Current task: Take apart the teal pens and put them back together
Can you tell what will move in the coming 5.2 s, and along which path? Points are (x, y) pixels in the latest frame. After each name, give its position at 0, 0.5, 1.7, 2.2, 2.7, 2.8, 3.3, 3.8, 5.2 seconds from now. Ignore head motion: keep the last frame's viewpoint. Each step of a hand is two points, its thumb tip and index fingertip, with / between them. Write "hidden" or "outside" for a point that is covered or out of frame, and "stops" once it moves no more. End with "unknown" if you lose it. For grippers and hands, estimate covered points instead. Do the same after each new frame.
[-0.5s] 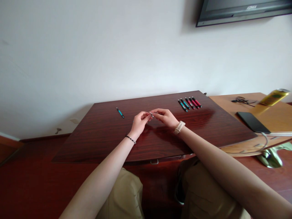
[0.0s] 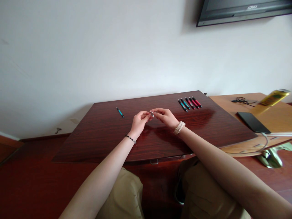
thin white ink refill: (152, 113) (151, 113) (151, 116) (152, 116) (152, 116) (152, 116) (152, 115) (150, 113) (143, 114)
left hand: (152, 115)/(150, 115) (149, 113)/(148, 114) (151, 116)/(150, 117) (151, 117)/(152, 118) (152, 117)/(151, 118) (151, 117)/(151, 118) (150, 117)/(150, 118) (146, 113)/(145, 114) (147, 111)/(150, 114)
right hand: (152, 114)/(150, 113) (152, 114)/(149, 114) (153, 116)/(151, 118) (153, 117)/(155, 120) (152, 116)/(155, 120) (153, 115)/(155, 119) (153, 114)/(155, 118) (154, 114)/(155, 117) (160, 106)/(161, 107)

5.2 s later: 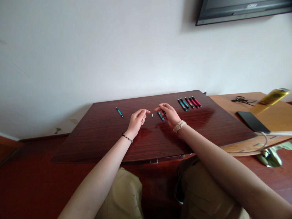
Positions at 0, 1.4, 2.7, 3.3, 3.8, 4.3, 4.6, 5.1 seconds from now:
black pen grip with tip: (163, 112) (161, 110) (156, 108) (159, 107) (163, 107) (159, 113) (163, 115) (165, 113)
left hand: (146, 110)/(149, 114) (149, 112)/(151, 115) (150, 114)/(151, 117) (150, 114)/(151, 118) (150, 114)/(152, 118) (151, 115)/(152, 119) (149, 114)/(150, 118) (147, 112)/(148, 117)
right hand: (160, 106)/(161, 107) (159, 106)/(160, 110) (157, 108)/(156, 108) (160, 103)/(163, 104) (165, 102)/(162, 102) (161, 104)/(164, 106) (167, 102)/(168, 103) (164, 115)/(163, 111)

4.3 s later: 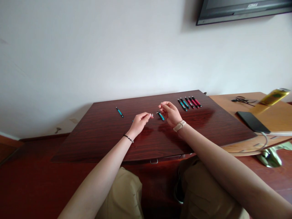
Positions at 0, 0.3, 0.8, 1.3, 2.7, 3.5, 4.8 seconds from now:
black pen grip with tip: (159, 113) (164, 115) (165, 113) (165, 111) (154, 111) (152, 113) (154, 122)
right hand: (161, 104)/(164, 105) (167, 101)/(168, 102) (164, 115)/(163, 111) (164, 108)/(163, 107) (155, 108)/(158, 108) (154, 111)/(156, 110) (150, 124)/(149, 124)

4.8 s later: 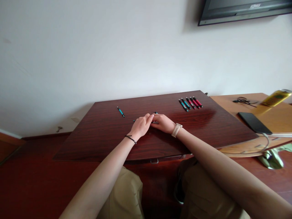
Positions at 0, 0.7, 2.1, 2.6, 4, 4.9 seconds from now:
thin white ink refill: (144, 121) hidden (158, 112) (171, 112) stops
black pen grip with tip: (154, 122) (155, 121) (166, 115) hidden hidden (177, 116)
left hand: (153, 116)/(151, 122) (151, 113)/(152, 118) (145, 117)/(147, 117) (139, 114)/(141, 115) (146, 117)/(148, 119) (143, 112)/(143, 113)
right hand: (150, 124)/(149, 125) (151, 124)/(149, 123) (161, 114)/(160, 115) (173, 113)/(173, 114) (171, 113)/(172, 114) (152, 117)/(147, 113)

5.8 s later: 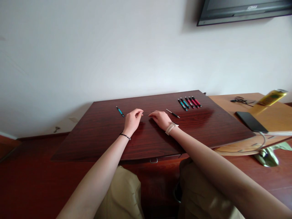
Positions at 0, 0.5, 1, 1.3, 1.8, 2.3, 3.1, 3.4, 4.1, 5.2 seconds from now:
small white pen clicker piece: (150, 116) (149, 111) (150, 111) (150, 111) (150, 112) (149, 112) (148, 111) (148, 111) (146, 110) (143, 109)
small white pen plunger: (142, 114) (146, 115) (148, 112) (149, 112) (148, 112) (148, 113) (147, 111) (147, 111) (145, 110) (142, 108)
left hand: (141, 113)/(144, 113) (144, 115)/(145, 114) (149, 115)/(148, 115) (149, 114)/(148, 114) (148, 113)/(148, 114) (149, 114)/(148, 114) (148, 113)/(148, 112) (148, 113)/(149, 113) (147, 112)/(148, 113) (143, 110)/(144, 110)
right hand: (153, 116)/(148, 117) (151, 113)/(150, 112) (151, 111)/(152, 109) (151, 111)/(152, 109) (150, 113)/(151, 110) (150, 112)/(151, 111) (149, 114)/(150, 112) (149, 114)/(150, 112) (166, 111)/(164, 107) (160, 116)/(155, 111)

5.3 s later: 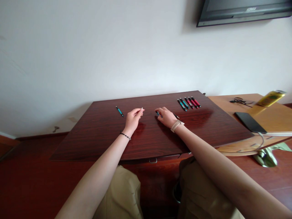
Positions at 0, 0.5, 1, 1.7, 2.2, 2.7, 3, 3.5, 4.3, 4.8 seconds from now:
teal pen barrel: (158, 114) (156, 109) (155, 109) (152, 110) (150, 110) (146, 113) (146, 114) (144, 113) stops
small white pen clicker piece: (142, 109) (148, 113) hidden hidden hidden hidden hidden hidden hidden hidden
small white pen plunger: (142, 108) (148, 113) hidden hidden hidden hidden hidden hidden hidden hidden
left hand: (143, 111)/(144, 111) (149, 114)/(150, 115) (149, 115)/(150, 116) (146, 113)/(147, 113) (143, 109)/(145, 108) (142, 108)/(146, 107) (144, 109)/(146, 107) (145, 109)/(146, 114) stops
right hand: (160, 116)/(155, 111) (157, 108)/(160, 103) (156, 108)/(156, 104) (155, 108)/(154, 108) (154, 109)/(153, 110) (149, 116)/(149, 115) (148, 117)/(147, 117) (156, 111)/(155, 109) (170, 112)/(167, 110) (166, 109)/(163, 109)

